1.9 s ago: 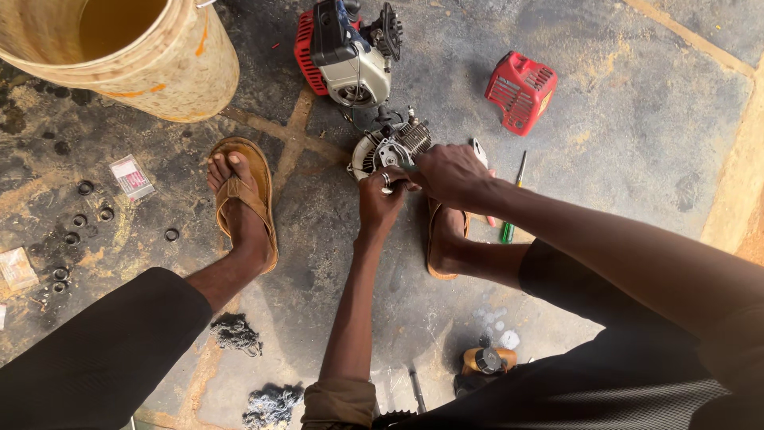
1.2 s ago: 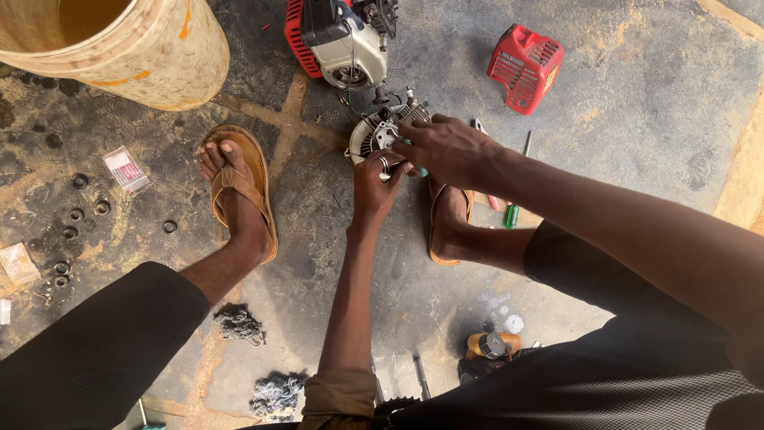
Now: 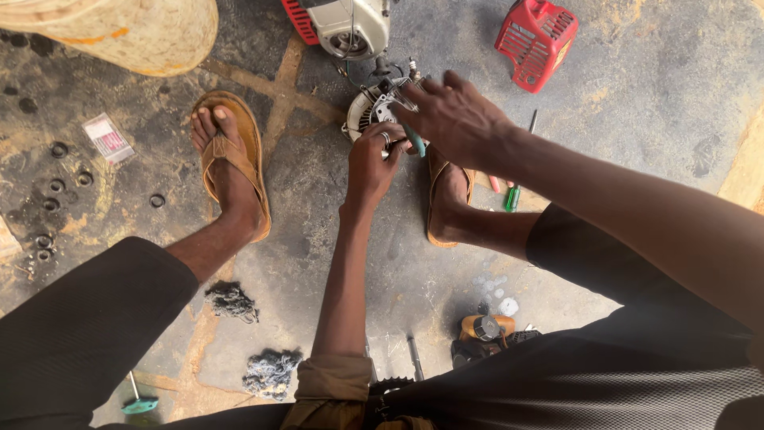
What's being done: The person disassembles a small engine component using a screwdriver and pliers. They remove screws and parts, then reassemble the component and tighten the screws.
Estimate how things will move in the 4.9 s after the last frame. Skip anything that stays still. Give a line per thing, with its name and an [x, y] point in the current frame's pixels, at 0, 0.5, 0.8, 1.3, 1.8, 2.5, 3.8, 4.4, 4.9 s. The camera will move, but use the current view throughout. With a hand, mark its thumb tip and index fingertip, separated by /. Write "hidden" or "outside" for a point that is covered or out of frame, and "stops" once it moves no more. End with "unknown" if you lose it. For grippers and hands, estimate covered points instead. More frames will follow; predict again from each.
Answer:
teal T-handle screwdriver: [413, 140] [410, 150] [400, 124] [415, 145] [404, 136] [404, 122] [403, 129] [402, 130] [403, 124]
left hand: [409, 141]/[405, 135] [408, 144]/[404, 136] [404, 142]/[399, 133] [408, 143]/[404, 137] [406, 144]/[403, 140] [407, 143]/[400, 139] [402, 147]/[397, 143] [399, 147]/[391, 150] [404, 143]/[396, 141]
right hand: [423, 126]/[409, 110] [421, 134]/[402, 114] [419, 139]/[394, 121] [421, 132]/[403, 120] [415, 127]/[431, 129] [414, 118]/[402, 117] [428, 142]/[395, 128] [438, 139]/[411, 134] [417, 141]/[387, 126]

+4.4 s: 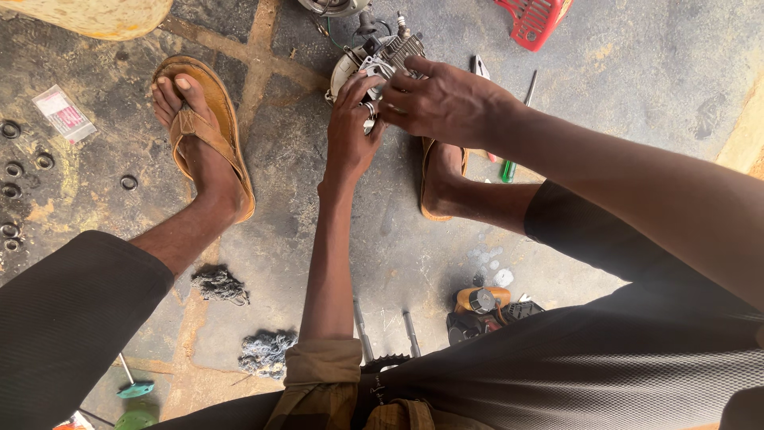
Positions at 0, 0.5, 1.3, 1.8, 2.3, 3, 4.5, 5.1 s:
small metal engine block: [374, 69] [373, 68] [383, 74] [379, 74] [378, 72] [384, 72] [371, 88] [351, 105]
teal T-handle screwdriver: [392, 98] [392, 90] [398, 110] [386, 96] [380, 100] hidden [379, 112] [389, 95]
left hand: [389, 117]/[379, 120] [394, 113]/[385, 110] [342, 93]/[398, 60] [349, 102]/[362, 84] [350, 134]/[372, 77] [355, 126]/[374, 90] [348, 125]/[371, 92] [388, 129]/[390, 49]
right hand: [432, 107]/[401, 102] [408, 110]/[373, 94] [399, 140]/[382, 101] [375, 129]/[381, 93] [377, 130]/[379, 109] [380, 112]/[381, 104] [368, 105]/[377, 107] [369, 97]/[386, 91]

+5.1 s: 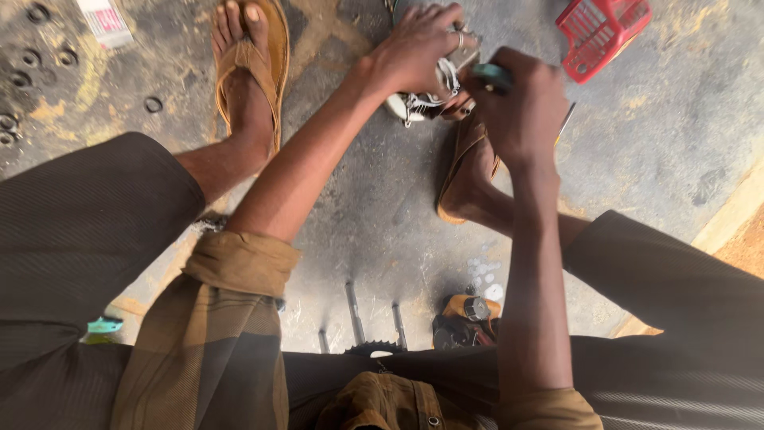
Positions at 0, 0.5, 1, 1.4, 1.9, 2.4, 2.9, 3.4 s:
small metal engine block: [437, 79] [465, 96] [465, 96] [465, 96] [455, 62] [448, 52] [461, 64] [464, 88]
teal T-handle screwdriver: [487, 76] outside outside outside [716, 233] [686, 261] [649, 222] [616, 188]
left hand: [459, 113]/[483, 35] [631, 33]/[612, 60] [639, 329]/[688, 258] [530, 237]/[526, 197] [442, 9]/[417, 1] [472, 33]/[424, 9] [482, 51]/[455, 14] [482, 85]/[455, 32]
right hand: [467, 73]/[485, 71] outside outside outside [669, 261]/[669, 262] [640, 260]/[644, 264] [615, 255]/[622, 256] [586, 214]/[597, 213]

